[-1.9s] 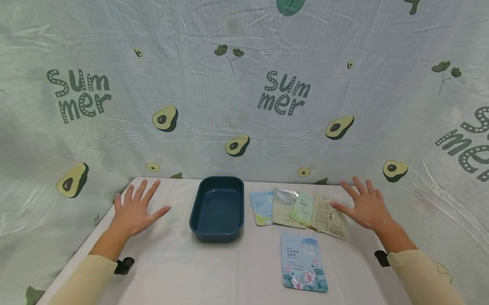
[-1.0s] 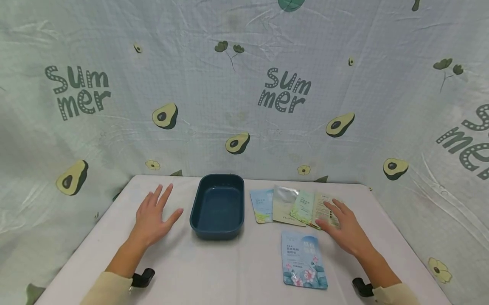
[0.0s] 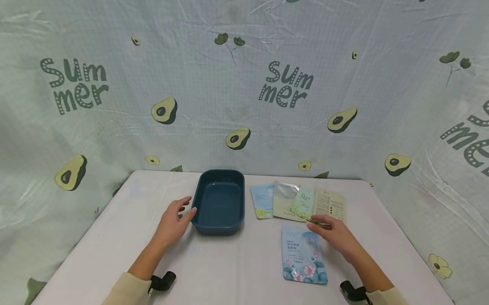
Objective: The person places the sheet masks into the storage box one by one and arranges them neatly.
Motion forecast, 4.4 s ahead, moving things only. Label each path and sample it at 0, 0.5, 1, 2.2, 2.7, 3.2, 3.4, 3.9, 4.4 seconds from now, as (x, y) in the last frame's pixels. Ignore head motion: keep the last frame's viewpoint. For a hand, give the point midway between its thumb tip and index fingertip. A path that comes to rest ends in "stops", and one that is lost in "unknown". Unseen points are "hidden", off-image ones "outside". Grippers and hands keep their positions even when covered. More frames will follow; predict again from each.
blue floral sheet mask packet: (303, 254) (303, 254) (303, 254) (303, 255) (303, 255) (302, 254) (300, 254) (296, 250) (289, 247)
right hand: (306, 222) (304, 231) (304, 235) (302, 238) (302, 237) (302, 234) (300, 234) (297, 228) (291, 224)

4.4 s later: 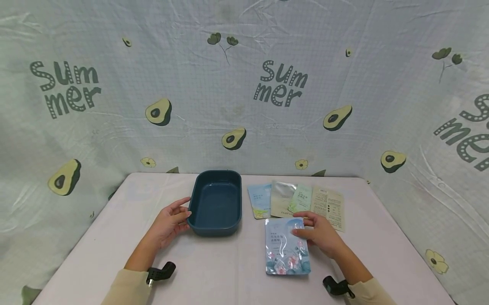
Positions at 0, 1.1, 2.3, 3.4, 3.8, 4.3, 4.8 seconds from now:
blue floral sheet mask packet: (287, 246) (269, 239) (247, 217) (222, 202) (218, 200) (218, 204) (217, 206)
right hand: (289, 223) (275, 217) (253, 197) (231, 184) (226, 182) (223, 184) (221, 188)

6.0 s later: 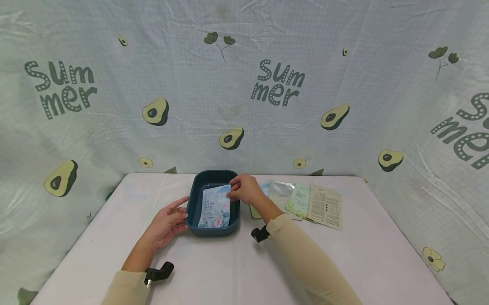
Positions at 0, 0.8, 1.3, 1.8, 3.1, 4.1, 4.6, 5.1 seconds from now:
right hand: (225, 190) (225, 190) (233, 191) (242, 195) (284, 202) (317, 195) (325, 191) (326, 190)

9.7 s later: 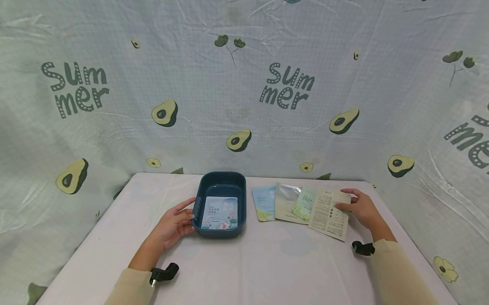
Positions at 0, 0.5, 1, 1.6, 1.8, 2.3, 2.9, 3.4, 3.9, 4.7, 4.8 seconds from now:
beige sheet mask packet with printed text: (331, 213) (329, 213) (329, 212) (328, 212) (323, 214) (313, 218) (297, 223) (288, 218) (278, 213) (260, 207) (258, 206)
right hand: (334, 198) (333, 195) (334, 194) (335, 192) (331, 194) (319, 199) (303, 203) (293, 198) (284, 192) (266, 186) (263, 185)

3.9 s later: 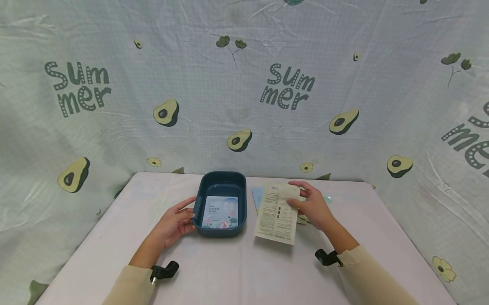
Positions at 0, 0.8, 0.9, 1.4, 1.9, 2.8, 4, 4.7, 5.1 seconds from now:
beige sheet mask packet with printed text: (278, 213) (261, 206) (258, 206) (245, 202) (231, 199) (224, 201) (221, 204) stops
right hand: (284, 191) (266, 186) (263, 185) (251, 182) (238, 180) (228, 181) (231, 184) stops

